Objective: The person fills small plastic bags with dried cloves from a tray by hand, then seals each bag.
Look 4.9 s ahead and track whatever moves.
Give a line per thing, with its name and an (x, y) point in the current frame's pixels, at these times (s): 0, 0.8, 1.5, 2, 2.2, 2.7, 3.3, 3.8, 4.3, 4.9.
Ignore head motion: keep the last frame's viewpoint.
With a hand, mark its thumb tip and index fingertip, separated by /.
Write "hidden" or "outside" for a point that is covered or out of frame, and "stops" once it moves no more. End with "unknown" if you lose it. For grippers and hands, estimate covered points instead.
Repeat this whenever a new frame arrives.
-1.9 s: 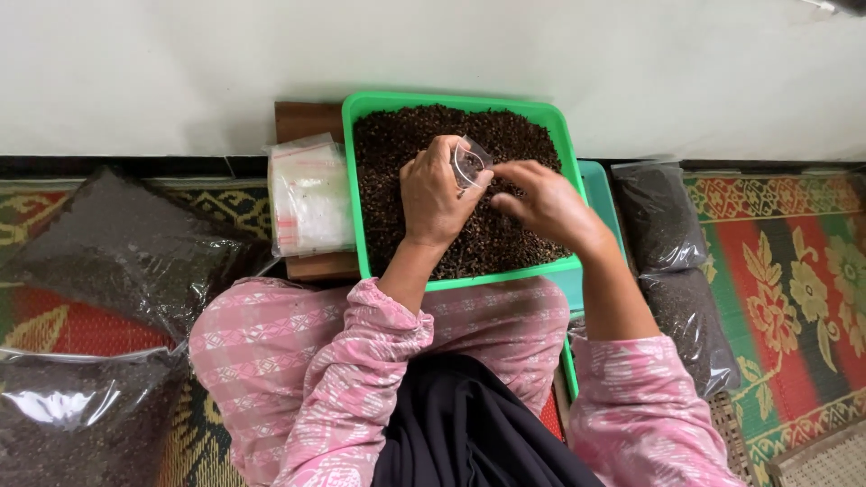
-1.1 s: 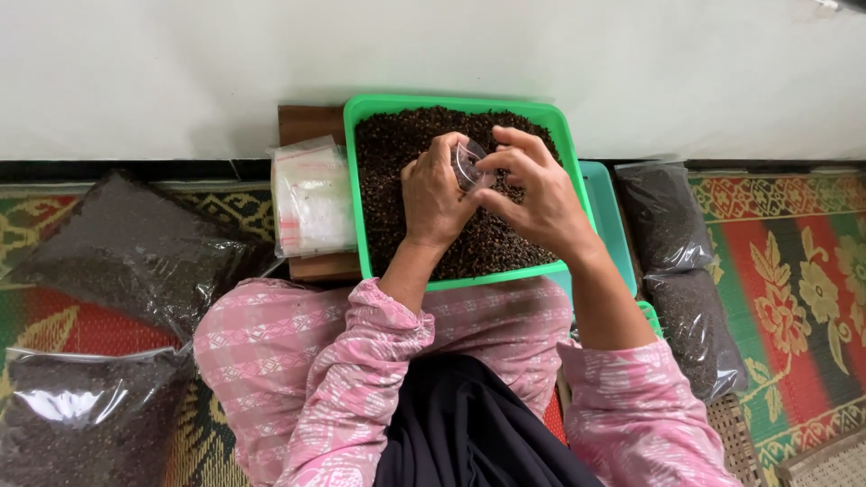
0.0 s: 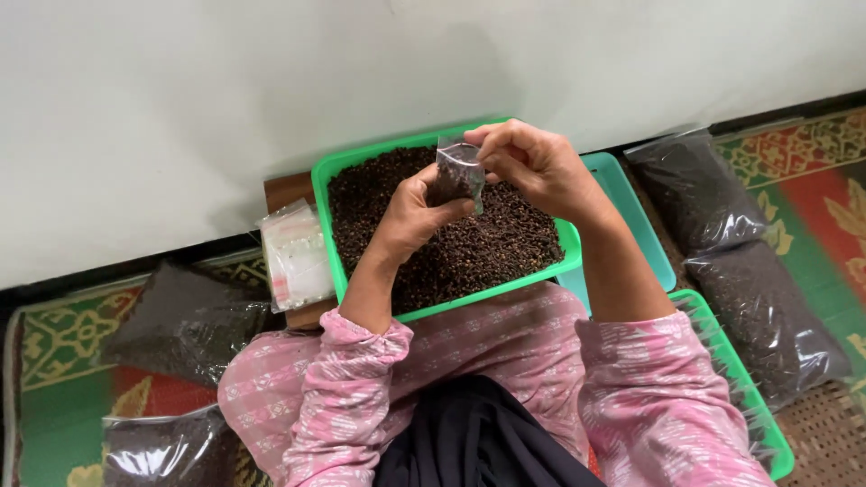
small clear zip bag: (459, 176) (461, 188) (454, 194) (431, 188) (435, 189) (435, 200) (438, 207) (445, 206) stops
left hand: (476, 208)/(471, 170) (474, 228)/(470, 187) (464, 224)/(462, 198) (446, 207)/(439, 184) (452, 214)/(439, 185) (451, 215)/(441, 187) (433, 194)/(430, 191) (432, 198)/(430, 194) (434, 200)/(433, 197) (440, 202)/(439, 198)
right hand: (487, 156)/(482, 153) (490, 186)/(491, 179) (476, 204)/(469, 184) (479, 176)/(473, 142) (469, 193)/(466, 168) (463, 191)/(462, 187) (459, 196)/(460, 193) (461, 191)/(463, 191) (459, 198)/(458, 194) (454, 203)/(455, 199)

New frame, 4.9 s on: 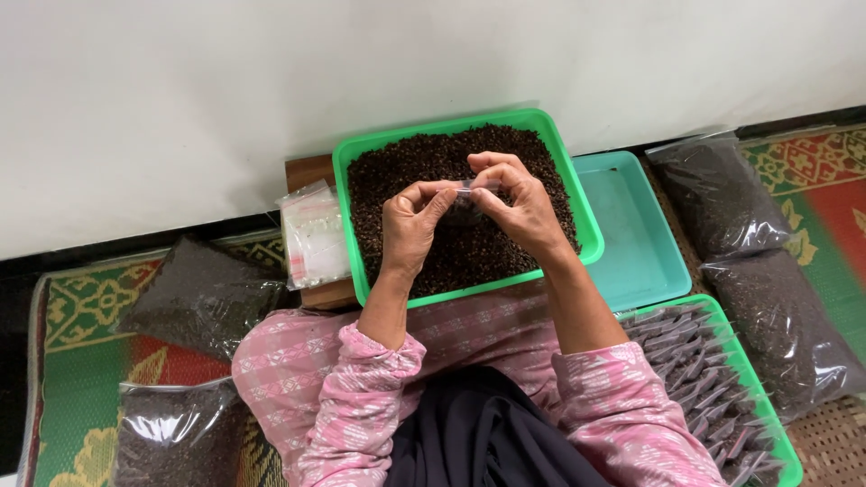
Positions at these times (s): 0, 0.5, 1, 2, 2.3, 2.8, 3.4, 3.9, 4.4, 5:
small clear zip bag: (463, 203) (462, 202) (462, 205) (458, 203) (462, 206) (464, 202) (468, 206) (470, 188) (480, 172) (656, 185)
left hand: (459, 193)/(458, 189) (454, 191)/(452, 187) (459, 195)/(458, 190) (454, 193)/(454, 193) (458, 195)/(454, 197) (460, 195)/(457, 192) (461, 191)/(459, 196) (463, 173)/(460, 175) (483, 202)/(466, 196) (490, 267)/(470, 222)
right hand: (473, 195)/(475, 190) (475, 192)/(476, 187) (467, 193)/(469, 189) (460, 195)/(462, 194) (464, 197)/(466, 195) (472, 193)/(473, 189) (490, 193)/(492, 193) (476, 212)/(470, 184) (477, 199)/(478, 160) (646, 200)/(656, 175)

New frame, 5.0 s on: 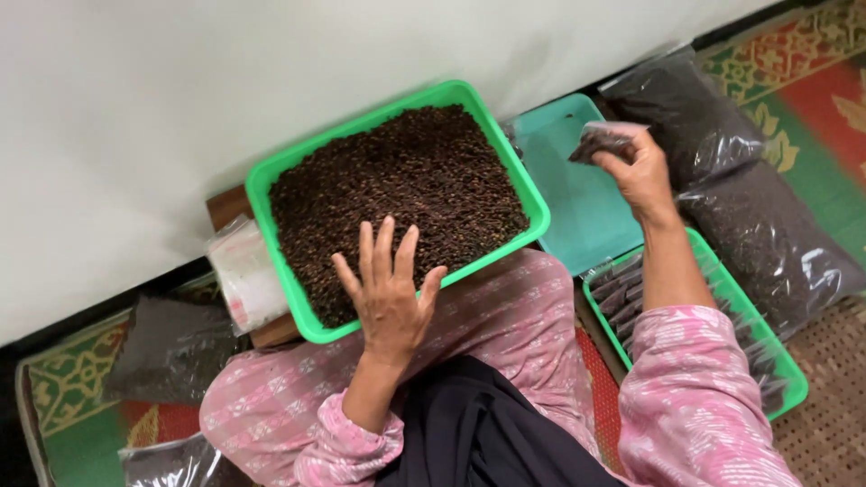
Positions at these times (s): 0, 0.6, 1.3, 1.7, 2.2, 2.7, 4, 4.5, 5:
small clear zip bag: (605, 143) (527, 173) hidden hidden hidden hidden hidden hidden hidden
small clear zip bag: hidden hidden hidden hidden hidden (243, 232) (265, 217) (376, 208) (377, 220)
left hand: (443, 270)/(412, 230) (438, 266)/(407, 230) (434, 270)/(404, 228) (409, 261)/(405, 235) (200, 260)/(190, 247) (228, 228)/(219, 222) (245, 226)/(232, 234) (370, 206)/(343, 213) (387, 211)/(362, 218)
right hand: (597, 161)/(603, 133) (527, 186)/(523, 173) (515, 195)/(542, 161) (523, 213)/(527, 191) (518, 205)/(519, 183) (523, 200)/(523, 180) (598, 174)/(598, 154) (389, 201)/(380, 138) (384, 206)/(373, 174)

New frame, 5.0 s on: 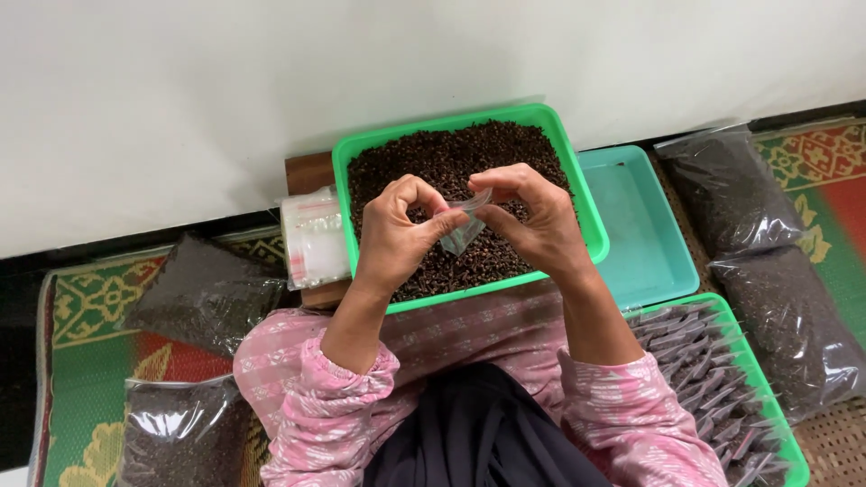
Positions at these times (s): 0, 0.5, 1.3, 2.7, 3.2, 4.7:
small clear zip bag: (463, 223) (450, 228) (459, 187) (446, 222) (426, 175) (446, 180)
left hand: (474, 218)/(446, 218) (471, 224)/(439, 224) (493, 225)/(430, 143) (479, 225)/(460, 210) (457, 180)/(434, 175) (471, 182)/(443, 162)
right hand: (472, 212)/(472, 179) (476, 216)/(469, 211) (463, 204)/(467, 196) (448, 245)/(461, 234) (511, 232)/(509, 177) (470, 248)/(467, 200)

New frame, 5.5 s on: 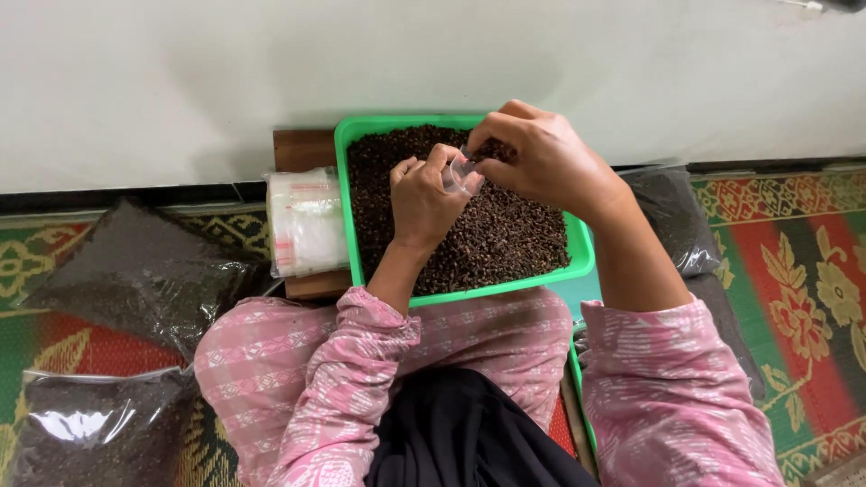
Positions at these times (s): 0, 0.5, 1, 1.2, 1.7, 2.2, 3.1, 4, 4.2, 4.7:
small clear zip bag: (459, 174) (457, 169) (465, 165) (464, 167) (459, 172) (460, 174) (490, 147) (485, 161) (467, 174) (446, 165)
left hand: (475, 177)/(457, 163) (479, 180)/(456, 164) (485, 191)/(460, 147) (483, 194)/(464, 151) (479, 191)/(463, 166) (482, 188)/(462, 166) (438, 166)/(444, 134) (471, 184)/(437, 133) (511, 204)/(460, 128) (479, 176)/(458, 170)
right hand: (484, 172)/(478, 146) (517, 156)/(506, 133) (496, 202)/(484, 174) (481, 214)/(481, 196) (490, 241)/(490, 220) (484, 175)/(480, 153) (514, 148)/(520, 144) (505, 153)/(517, 149) (472, 176)/(479, 171) (464, 249)/(458, 197)

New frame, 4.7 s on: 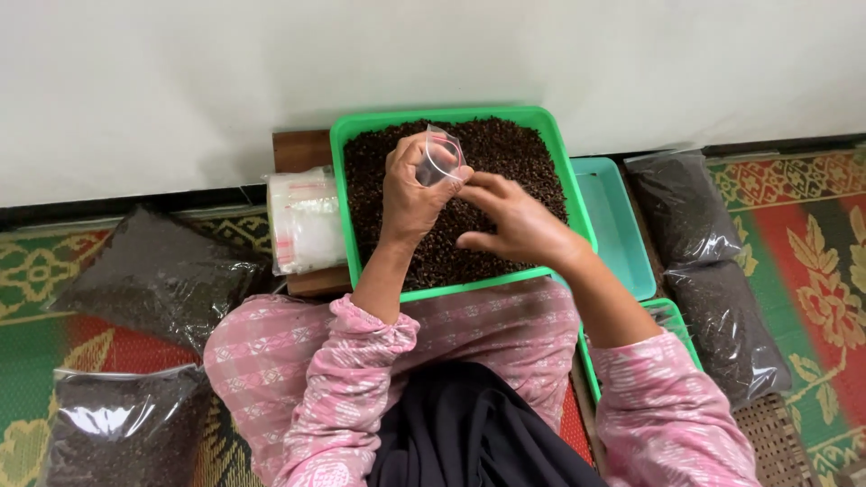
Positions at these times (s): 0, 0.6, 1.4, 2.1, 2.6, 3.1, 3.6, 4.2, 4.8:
small clear zip bag: (440, 158) (439, 174) stops
left hand: (474, 169)/(452, 163) (476, 180)/(446, 160) (480, 185)/(447, 151) stops
right hand: (460, 244)/(453, 191) (488, 221)/(487, 207) (480, 158)/(466, 139) (508, 262)/(509, 207) (484, 232)/(474, 196) (475, 175)/(463, 145) (486, 155)/(470, 136) (484, 235)/(479, 211) (457, 174)/(451, 159)

